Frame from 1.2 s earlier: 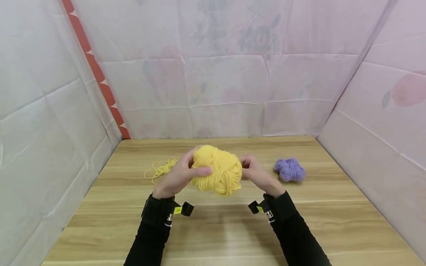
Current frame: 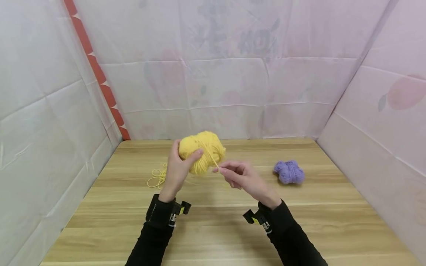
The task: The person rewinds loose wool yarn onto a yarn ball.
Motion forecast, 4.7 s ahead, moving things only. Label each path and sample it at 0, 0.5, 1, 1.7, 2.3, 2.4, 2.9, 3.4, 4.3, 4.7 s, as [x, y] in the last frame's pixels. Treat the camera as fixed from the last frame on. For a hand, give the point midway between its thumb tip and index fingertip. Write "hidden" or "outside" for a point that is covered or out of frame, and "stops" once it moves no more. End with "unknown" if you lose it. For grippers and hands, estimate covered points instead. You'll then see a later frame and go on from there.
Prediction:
yellow yarn ball: [202, 152] [195, 146] [202, 152] [213, 176] [204, 157] [201, 153] [204, 150] [219, 174] [207, 160] [199, 149]
left hand: [203, 148] [191, 141] [199, 145] [222, 170] [205, 151] [200, 148] [200, 144] [224, 166] [210, 153] [197, 144]
right hand: [225, 173] [218, 181] [224, 176] [238, 165] [228, 170] [225, 173] [219, 181] [239, 173] [236, 164] [225, 179]

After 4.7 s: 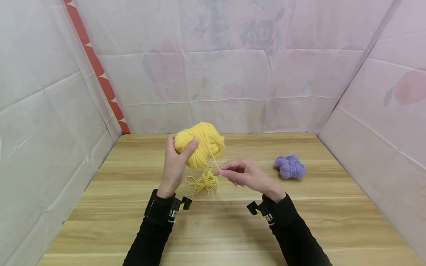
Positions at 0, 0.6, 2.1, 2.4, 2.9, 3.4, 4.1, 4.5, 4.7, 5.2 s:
yellow yarn ball: [199, 145] [210, 155] [202, 149] [201, 145] [210, 156] [213, 173] [207, 157] [204, 150] [204, 148] [210, 156]
left hand: [198, 140] [209, 144] [200, 141] [197, 139] [209, 146] [223, 166] [211, 150] [202, 143] [201, 142] [207, 147]
right hand: [226, 175] [234, 175] [223, 178] [221, 180] [232, 171] [241, 160] [230, 167] [224, 176] [223, 176] [232, 179]

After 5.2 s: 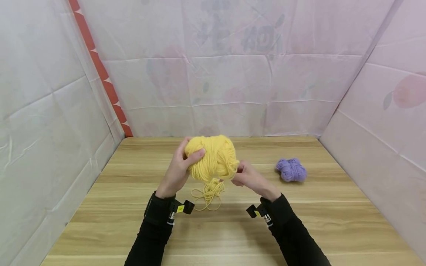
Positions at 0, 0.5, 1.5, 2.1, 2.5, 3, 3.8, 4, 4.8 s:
yellow yarn ball: [212, 157] [216, 182] [201, 150] [209, 155] [217, 171] [212, 177] [204, 152] [204, 149] [219, 173]
left hand: [209, 149] [225, 171] [199, 143] [206, 145] [221, 160] [223, 167] [202, 144] [200, 142] [224, 160]
right hand: [234, 181] [243, 171] [220, 183] [229, 178] [238, 171] [239, 163] [222, 180] [221, 182] [239, 167]

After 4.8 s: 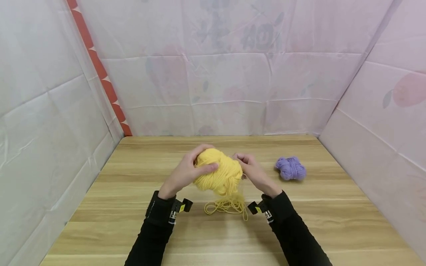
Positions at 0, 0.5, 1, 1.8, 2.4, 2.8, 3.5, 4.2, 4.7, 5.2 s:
yellow yarn ball: [218, 171] [216, 173] [212, 162] [210, 154] [209, 159] [213, 173] [214, 168] [205, 146] [206, 144] [212, 149]
left hand: [224, 159] [227, 165] [216, 153] [208, 145] [212, 153] [217, 167] [219, 165] [204, 145] [203, 142] [208, 143]
right hand: [238, 166] [240, 162] [233, 168] [224, 178] [225, 179] [242, 176] [237, 164] [223, 177] [220, 179] [228, 177]

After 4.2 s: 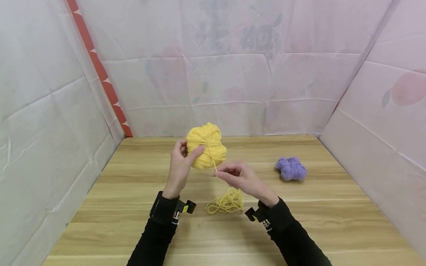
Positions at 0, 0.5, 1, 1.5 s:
yellow yarn ball: [206, 146] [207, 144] [212, 150] [224, 171]
left hand: [204, 145] [204, 143] [208, 143] [225, 164]
right hand: [223, 178] [221, 179] [229, 177] [246, 167]

